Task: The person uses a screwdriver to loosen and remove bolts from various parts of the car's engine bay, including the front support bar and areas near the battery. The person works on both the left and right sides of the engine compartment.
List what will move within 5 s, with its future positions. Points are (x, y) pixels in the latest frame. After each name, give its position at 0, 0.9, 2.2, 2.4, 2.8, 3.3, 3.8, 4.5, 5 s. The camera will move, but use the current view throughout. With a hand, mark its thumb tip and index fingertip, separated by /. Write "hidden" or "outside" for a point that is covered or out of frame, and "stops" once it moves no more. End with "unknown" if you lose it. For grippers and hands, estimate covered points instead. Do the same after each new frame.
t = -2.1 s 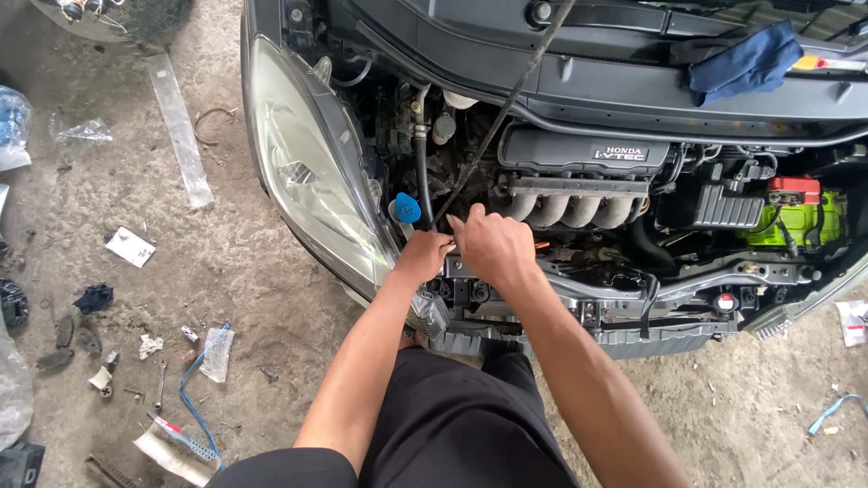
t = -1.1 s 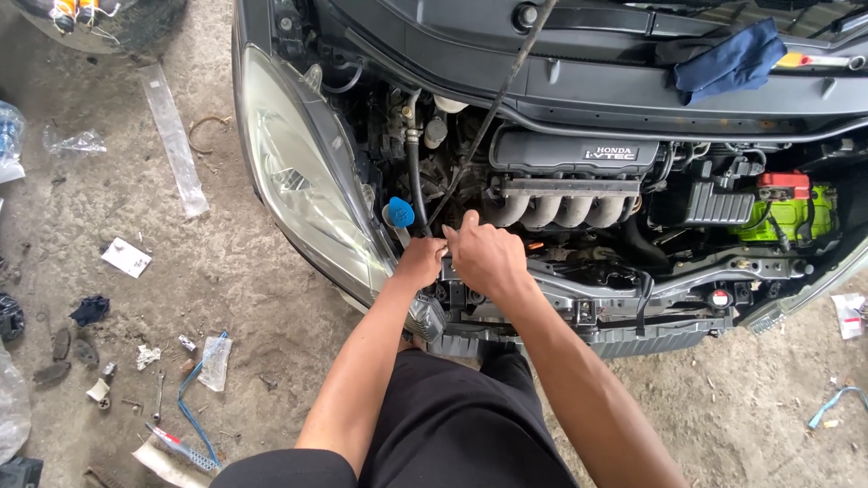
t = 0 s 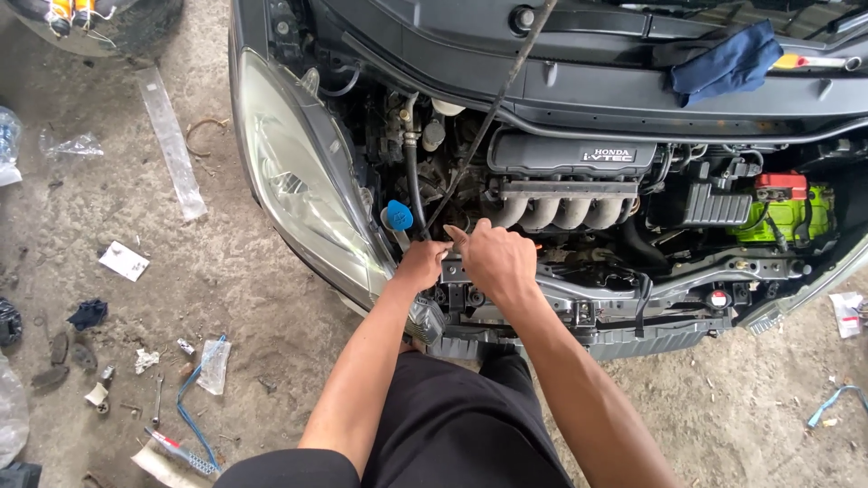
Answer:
screwdriver: (450, 249) (449, 249) (436, 250) (436, 249) (445, 247) (477, 241) (479, 237) (472, 240) (464, 237)
left hand: (441, 252)/(448, 242) (439, 255)/(448, 244) (427, 259)/(439, 248) (427, 260)/(439, 247) (436, 260)/(440, 249) (455, 246)/(465, 235) (456, 247)/(465, 235) (461, 251)/(462, 241) (458, 245)/(452, 254)
right hand: (456, 234)/(484, 242) (454, 240)/(473, 222) (439, 222)/(462, 225) (433, 223)/(459, 225) (440, 233)/(457, 236) (489, 222)/(496, 232) (491, 228)/(497, 229) (483, 221)/(505, 230) (480, 217)/(469, 214)

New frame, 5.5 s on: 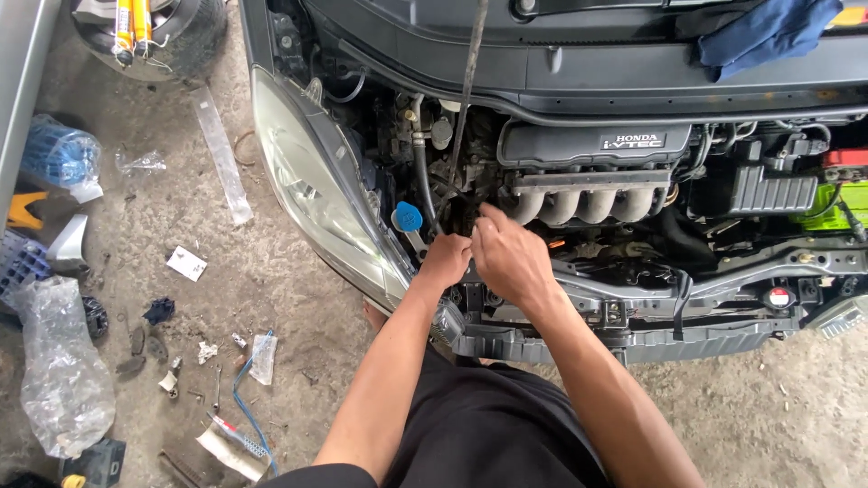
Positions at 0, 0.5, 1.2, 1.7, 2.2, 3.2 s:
right hand: (472, 229)/(474, 225) (479, 226)/(500, 232) (473, 231)/(478, 215) (470, 236)/(464, 220) (464, 241)/(471, 217) (475, 259)/(460, 213)

